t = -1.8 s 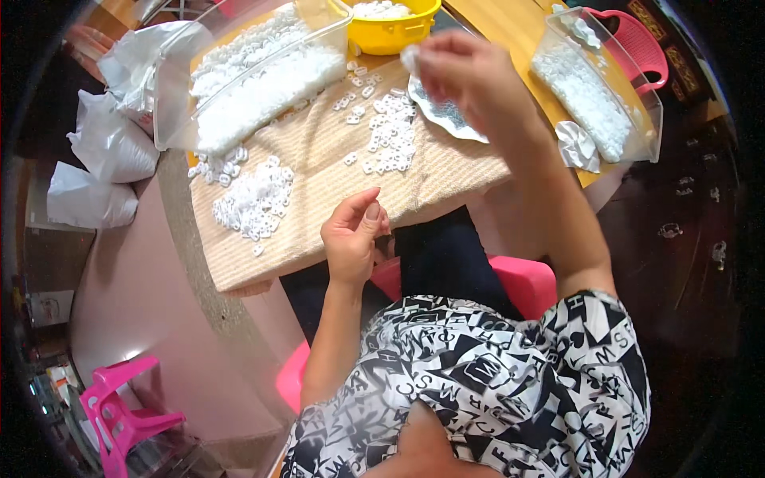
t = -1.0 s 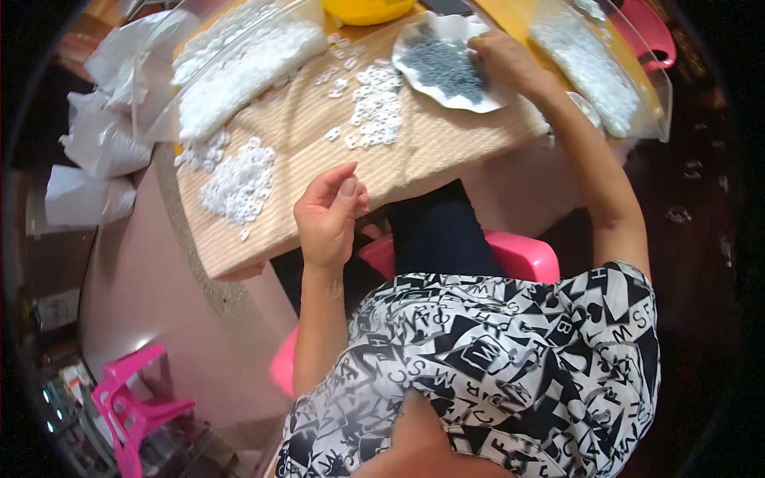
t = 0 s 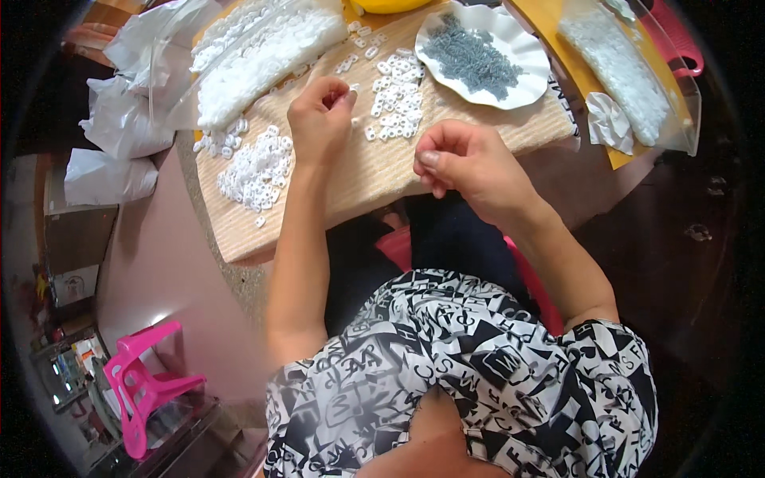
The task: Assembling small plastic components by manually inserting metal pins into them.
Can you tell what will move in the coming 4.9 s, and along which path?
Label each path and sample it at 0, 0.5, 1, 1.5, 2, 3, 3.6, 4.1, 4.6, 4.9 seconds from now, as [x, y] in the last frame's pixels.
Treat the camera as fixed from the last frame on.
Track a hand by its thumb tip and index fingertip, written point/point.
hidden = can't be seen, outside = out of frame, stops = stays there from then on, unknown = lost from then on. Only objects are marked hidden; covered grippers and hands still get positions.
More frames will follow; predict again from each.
white two-hole plastic insert: hidden [375, 175] [400, 193] [400, 196] [399, 202] [352, 173] [354, 173] [355, 181] [374, 195] [378, 193]
rounded white plastic shell: hidden hidden hidden hidden hidden hidden hidden [385, 116] [399, 192] [397, 196]
left hand: [349, 94]/[345, 87] [370, 179]/[370, 166] [397, 200]/[395, 185] [398, 200]/[398, 186] [402, 205]/[402, 193] [355, 180]/[351, 167] [352, 178]/[350, 166] [353, 187]/[350, 173] [369, 204]/[369, 184] [374, 202]/[373, 183]
right hand: [423, 158]/[421, 160] [418, 169]/[412, 169] [417, 177]/[411, 183] [416, 183]/[411, 189] [413, 191]/[409, 197] [427, 137]/[421, 128] [382, 44]/[376, 41] [387, 119]/[382, 111] [408, 193]/[398, 177] [404, 194]/[398, 187]

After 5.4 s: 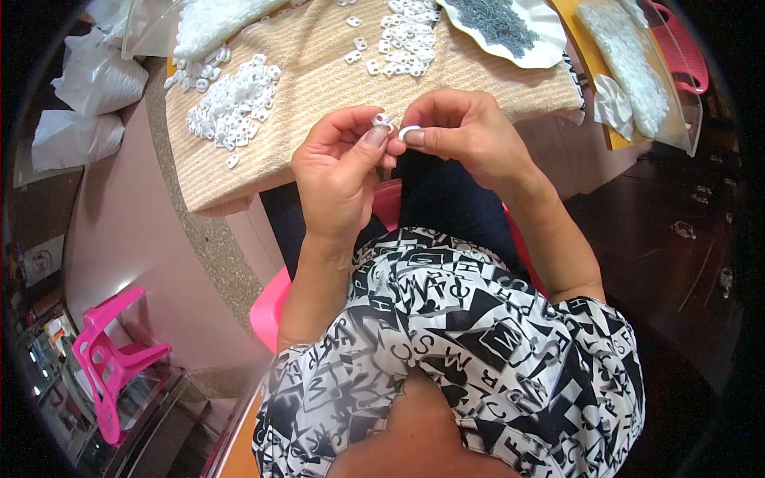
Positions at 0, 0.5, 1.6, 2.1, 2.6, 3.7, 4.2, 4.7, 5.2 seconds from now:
white two-hole plastic insert: [382, 122] [373, 120] [393, 134] [405, 138] [407, 150] [395, 135] [396, 147] [391, 130] [420, 45]
rounded white plastic shell: [409, 134] [407, 132] [411, 125] [412, 125] [414, 146] [397, 130] [399, 143] [393, 125] [423, 41]
left hand: [378, 130]/[376, 112] [369, 128]/[367, 108] [389, 140]/[389, 125] [399, 140]/[401, 123] [412, 161]/[410, 128] [375, 130]/[388, 109] [384, 141]/[395, 130] [363, 122]/[389, 115] [351, 125]/[370, 107]
right hand: [413, 134]/[407, 126] [414, 129]/[404, 131] [420, 125]/[410, 123] [420, 126]/[411, 121] [421, 141]/[419, 137] [409, 125]/[401, 122] [405, 138]/[399, 137] [408, 124]/[396, 117] [442, 42]/[431, 36]

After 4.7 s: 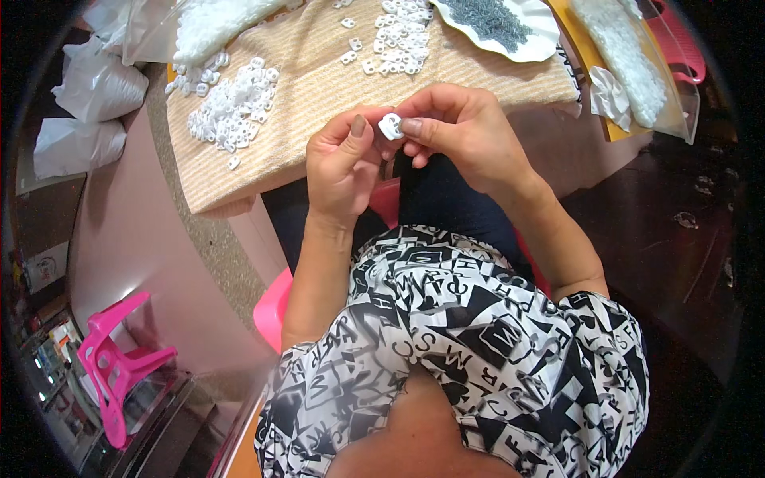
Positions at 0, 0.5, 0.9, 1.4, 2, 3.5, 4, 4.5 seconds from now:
white two-hole plastic insert: [388, 129] [413, 44] [367, 117] [379, 139] [382, 162] [385, 134] [388, 138] [386, 128]
rounded white plastic shell: [391, 124] [416, 40] [371, 113] [381, 134] [385, 157] [389, 131] [392, 133] [389, 122]
left hand: [361, 122]/[387, 115] [349, 126]/[367, 107] [344, 130]/[346, 110] [369, 137]/[364, 126] [371, 167]/[373, 142] [391, 148]/[372, 124] [391, 148]/[377, 126] [388, 141]/[374, 117]
right hand: [405, 123]/[394, 116] [435, 41]/[423, 35] [387, 114]/[380, 103] [397, 133]/[385, 124] [400, 156]/[394, 147] [408, 131]/[396, 120] [409, 136]/[397, 125] [405, 128]/[395, 118]

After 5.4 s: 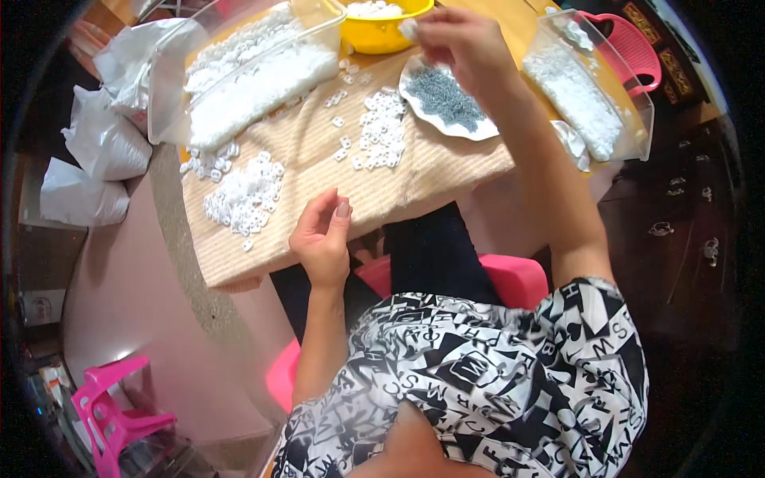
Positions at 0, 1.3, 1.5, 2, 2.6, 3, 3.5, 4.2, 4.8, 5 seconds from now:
white two-hole plastic insert: hidden hidden [355, 142] [359, 181] [368, 205] stops
left hand: [345, 206]/[336, 191] [356, 144]/[356, 137] [361, 143]/[360, 137] [351, 181]/[349, 168] [365, 211]/[361, 197] stops
right hand: [417, 35]/[413, 31] [484, 85]/[477, 84] [478, 88]/[473, 85] [460, 109]/[452, 110] [388, 190]/[379, 192] [476, 84]/[476, 85] [499, 86]/[490, 76] [491, 93]/[488, 89] [481, 85]/[481, 81] [480, 86]/[479, 82]

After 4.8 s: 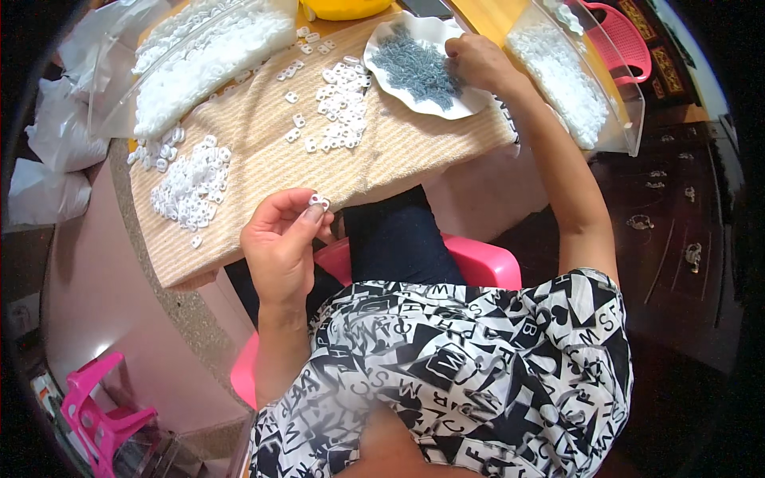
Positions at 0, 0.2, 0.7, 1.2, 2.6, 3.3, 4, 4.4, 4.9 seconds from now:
white two-hole plastic insert: [319, 202] [317, 201] [318, 202] [317, 202] [329, 209] [323, 202] [333, 209] [331, 205] [262, 189]
left hand: [314, 208]/[310, 192] [313, 207]/[308, 192] [312, 208]/[310, 194] [312, 209]/[310, 193] [324, 213]/[324, 200] [317, 206]/[315, 193] [329, 212]/[327, 202] [327, 210]/[325, 201] [261, 196]/[255, 181]
right hand: [455, 59]/[456, 54] [454, 59]/[454, 55] [455, 50]/[448, 47] [454, 54]/[447, 50] [336, 194]/[335, 203] [345, 188]/[336, 180] [343, 203]/[341, 204] [340, 201]/[337, 203] [334, 110]/[327, 102]

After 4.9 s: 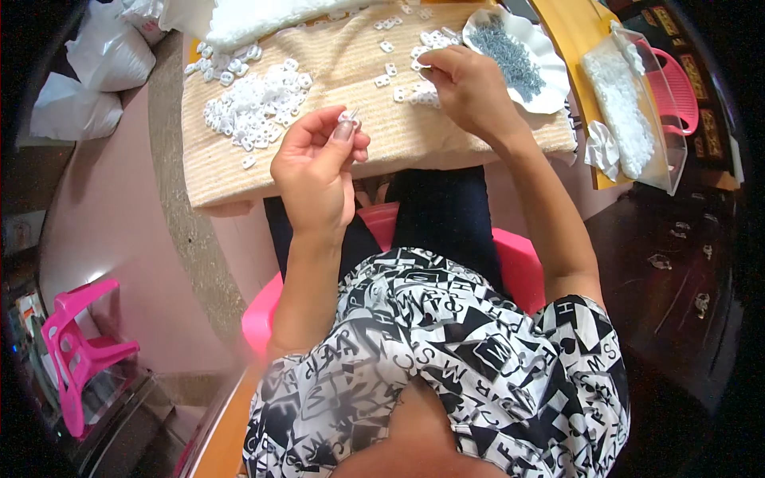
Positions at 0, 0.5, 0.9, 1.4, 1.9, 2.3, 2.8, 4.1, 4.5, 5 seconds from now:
white two-hole plastic insert: [349, 118] [345, 117] [372, 132] [412, 149] [416, 153] [422, 157] [429, 162] [429, 170] [432, 151] hidden
rounded white plastic shell: hidden hidden [434, 62] [444, 134] [443, 144] [440, 148] [434, 154] [432, 166] [436, 147] hidden
left hand: [346, 125]/[342, 109] [340, 123]/[337, 109] [369, 137]/[368, 120] [405, 154]/[407, 136] [410, 158]/[412, 140] unknown
right hand: [433, 69]/[426, 60] [437, 32]/[433, 29] [437, 62]/[427, 56] [453, 132]/[438, 125] [450, 150]/[443, 136] [451, 154]/[442, 141] [443, 158]/[432, 147] [444, 167]/[439, 163] [452, 145]/[445, 137] outside

